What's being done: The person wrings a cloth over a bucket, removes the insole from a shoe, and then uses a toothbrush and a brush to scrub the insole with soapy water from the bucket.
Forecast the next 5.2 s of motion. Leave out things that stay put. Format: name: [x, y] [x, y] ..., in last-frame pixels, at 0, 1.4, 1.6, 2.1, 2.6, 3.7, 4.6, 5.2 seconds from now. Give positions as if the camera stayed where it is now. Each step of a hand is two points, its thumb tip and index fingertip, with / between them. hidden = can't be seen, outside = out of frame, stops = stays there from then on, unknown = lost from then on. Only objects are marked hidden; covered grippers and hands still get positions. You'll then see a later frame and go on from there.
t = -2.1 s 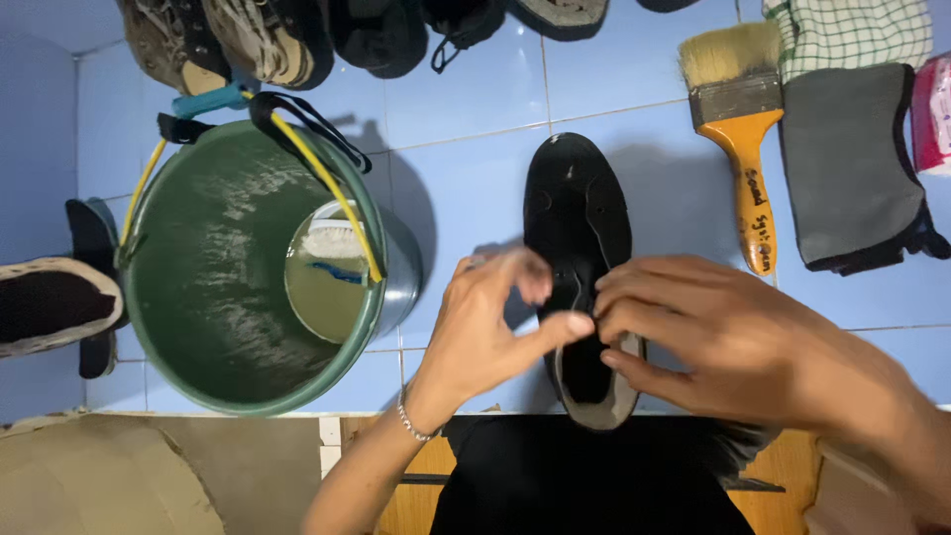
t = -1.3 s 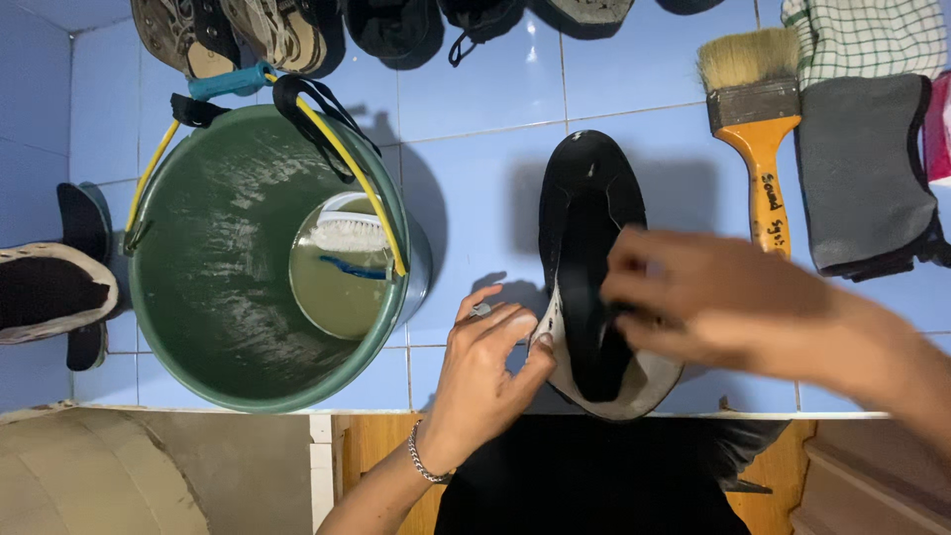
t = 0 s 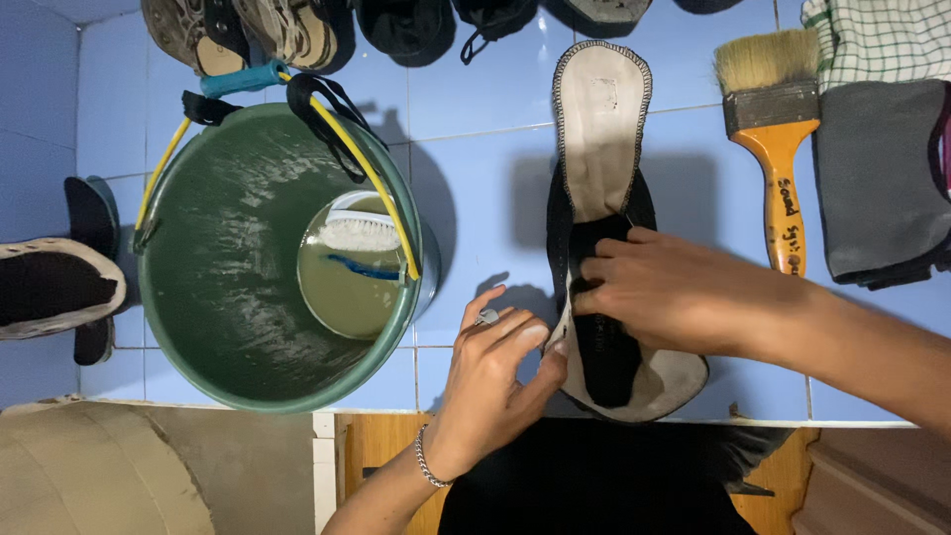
black Lucky Star insole: [608, 330] [608, 330] [611, 330] [592, 285] [601, 326] [643, 255] [615, 176] [714, 177]
left hand: [554, 346]/[526, 374] [532, 347]/[508, 379] [528, 347]/[500, 378] [583, 434]/[578, 404] [560, 427]/[590, 427] [570, 412]/[551, 362] [586, 193]/[588, 182] [570, 183]/[572, 143]
right hand: [637, 318]/[595, 330] [602, 337]/[613, 334] [599, 328]/[607, 332] [605, 362]/[586, 359] [589, 345]/[586, 350] [679, 306]/[639, 228] [694, 360]/[665, 272] [752, 218]/[764, 159]

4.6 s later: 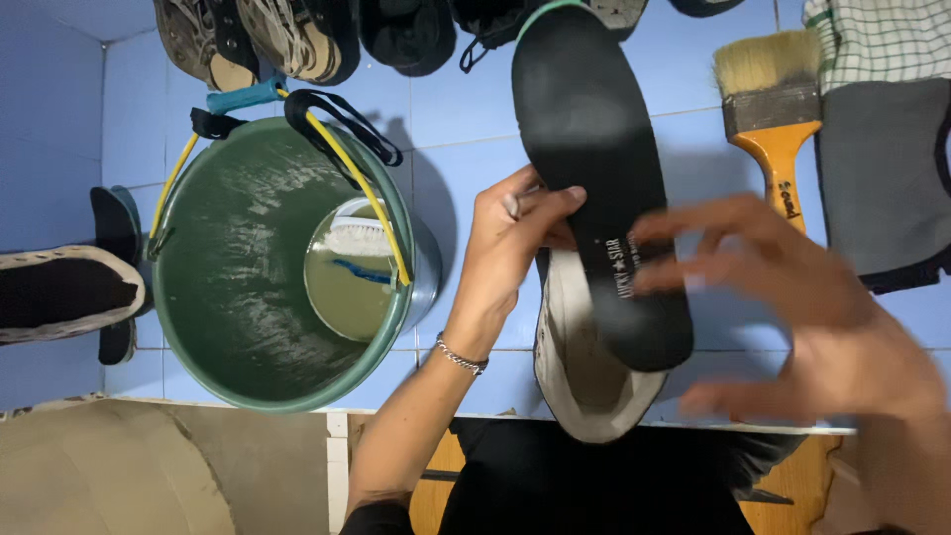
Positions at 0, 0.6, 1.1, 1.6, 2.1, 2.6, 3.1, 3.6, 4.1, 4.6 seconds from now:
black high-top sneaker with cream lining: [587, 320] [587, 320] [587, 320] [582, 271] [492, 193] [495, 199] [543, 192] [488, 109] [474, 99] [474, 99]
black Lucky Star insole: [602, 186] [709, 183] [702, 244] [692, 235] [692, 235] [692, 235] [692, 235] [692, 235] [692, 235] [662, 261]
left hand: [578, 201]/[581, 190] [559, 192]/[562, 152] [524, 242]/[519, 191] [505, 337]/[531, 265] [427, 236]/[455, 182] [437, 249]/[454, 199] [514, 271]/[454, 233] [471, 203]/[425, 185] [470, 193]/[416, 172] [537, 271]/[492, 213]
right hand: [681, 369]/[651, 280] [750, 223]/[763, 163] [736, 292]/[742, 236] [660, 327]/[638, 269] [561, 246]/[542, 205] [514, 373]/[543, 227] [637, 277]/[643, 202] [616, 146]/[618, 94] [637, 118]/[654, 51] [682, 170]/[671, 137]

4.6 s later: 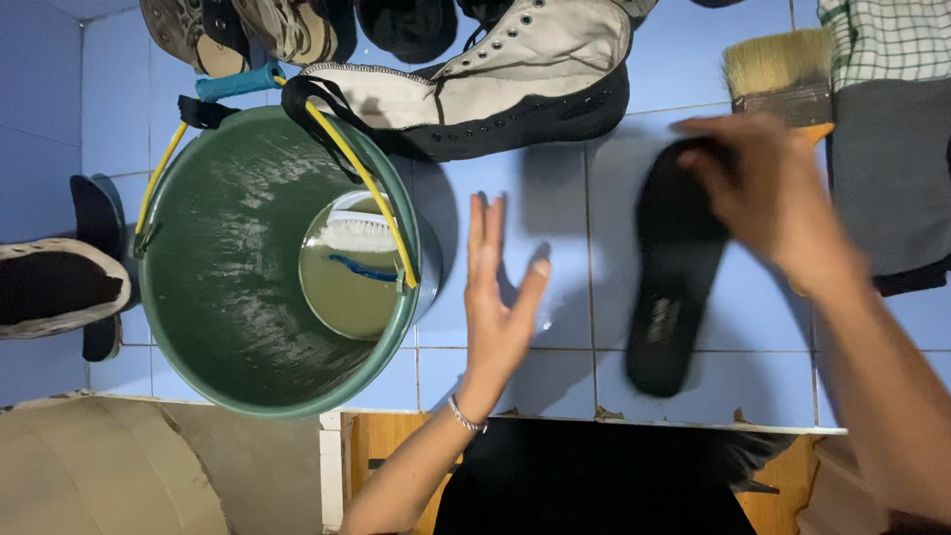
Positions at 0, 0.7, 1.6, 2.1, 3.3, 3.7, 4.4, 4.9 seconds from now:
black Lucky Star insole: [675, 265] [608, 320] [604, 325] [549, 357] stops
blue toothbrush: [364, 269] [364, 269] [364, 269] [364, 269] [357, 288] [298, 270] hidden hidden
left hand: [544, 271]/[498, 211] [613, 386]/[603, 315] [584, 421]/[585, 370] [297, 521]/[313, 481] [266, 431]/[313, 411] [263, 426]/[317, 412] [254, 431]/[311, 408] [254, 431]/[310, 406]
right hand: [693, 169]/[682, 134] [613, 275]/[600, 236] [609, 280]/[610, 243] [368, 294]/[379, 267] [419, 300]/[415, 291] [390, 260]/[361, 269] [410, 258]/[427, 292] [363, 293]/[346, 292]

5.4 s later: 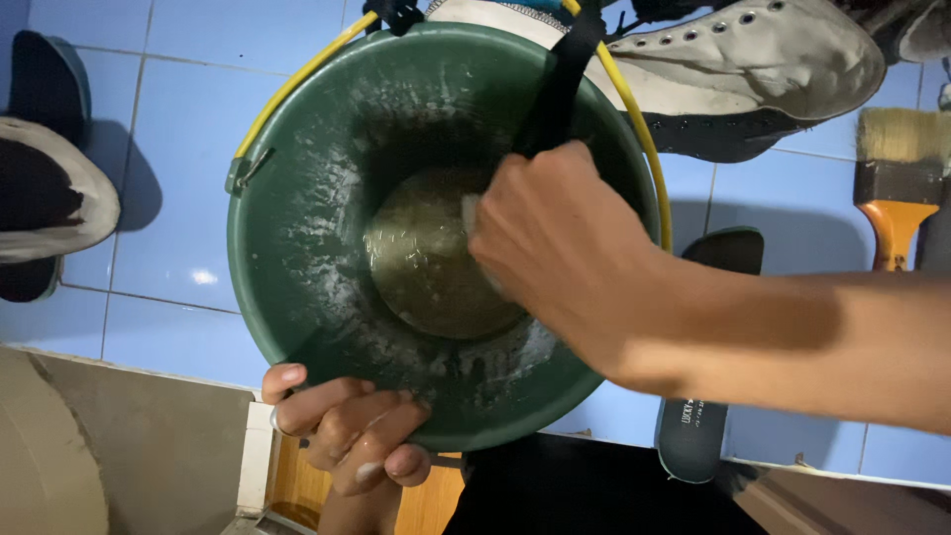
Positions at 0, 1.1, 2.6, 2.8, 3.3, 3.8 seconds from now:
white scrub brush: [473, 217] [456, 294] stops
left hand: [395, 457]/[425, 421] [393, 457]/[424, 419] [387, 459]/[414, 421] [390, 460]/[413, 422] [385, 449]/[419, 418] [379, 443]/[409, 415]
right hand: [541, 235]/[543, 293] [563, 247]/[568, 321] [562, 265]/[582, 299] [504, 220]/[515, 226] [522, 253]/[514, 253] [581, 234]/[567, 267]

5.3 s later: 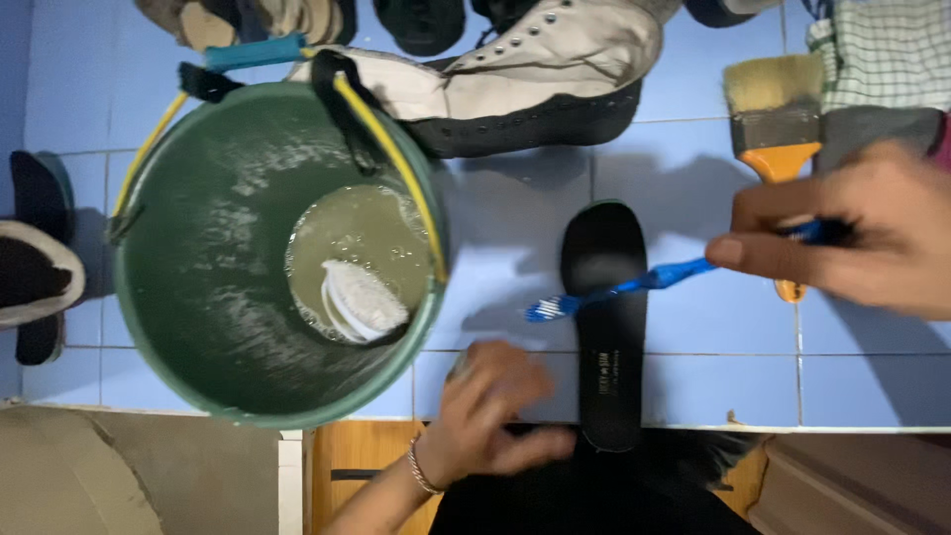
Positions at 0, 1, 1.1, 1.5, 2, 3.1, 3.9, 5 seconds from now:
blue toothbrush: [676, 272] [658, 230] [650, 240] [628, 253] [627, 235] [620, 199] [641, 188] [632, 215]
left hand: [571, 460]/[541, 410] [590, 346]/[582, 221] [591, 347]/[584, 221] [592, 348]/[582, 219] [593, 347]/[581, 213] [592, 349]/[571, 207] [583, 348]/[580, 209] [578, 347]/[579, 215]
right hand: [716, 264]/[767, 290] [687, 242]/[690, 233] [676, 245]/[691, 234] [654, 239]/[669, 226] [647, 231]/[664, 222] [635, 193]/[658, 182] [644, 192]/[681, 187] [636, 214]/[670, 208]

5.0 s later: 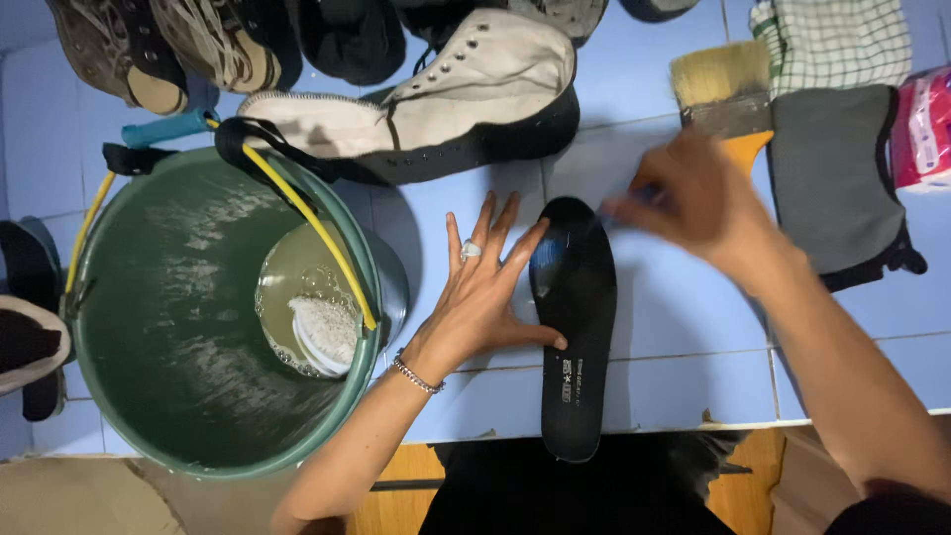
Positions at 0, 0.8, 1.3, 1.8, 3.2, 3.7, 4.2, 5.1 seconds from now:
blue toothbrush: [602, 220] [628, 219] [638, 218] [639, 241] [592, 245] [597, 205] [593, 181] [608, 209]
right hand: [604, 220]/[640, 208] [636, 215]/[669, 209] [644, 227]/[669, 216] [644, 243]/[672, 228] [601, 196]/[614, 173] [616, 165]/[627, 147] [607, 155]/[621, 137] [627, 170]/[637, 151]

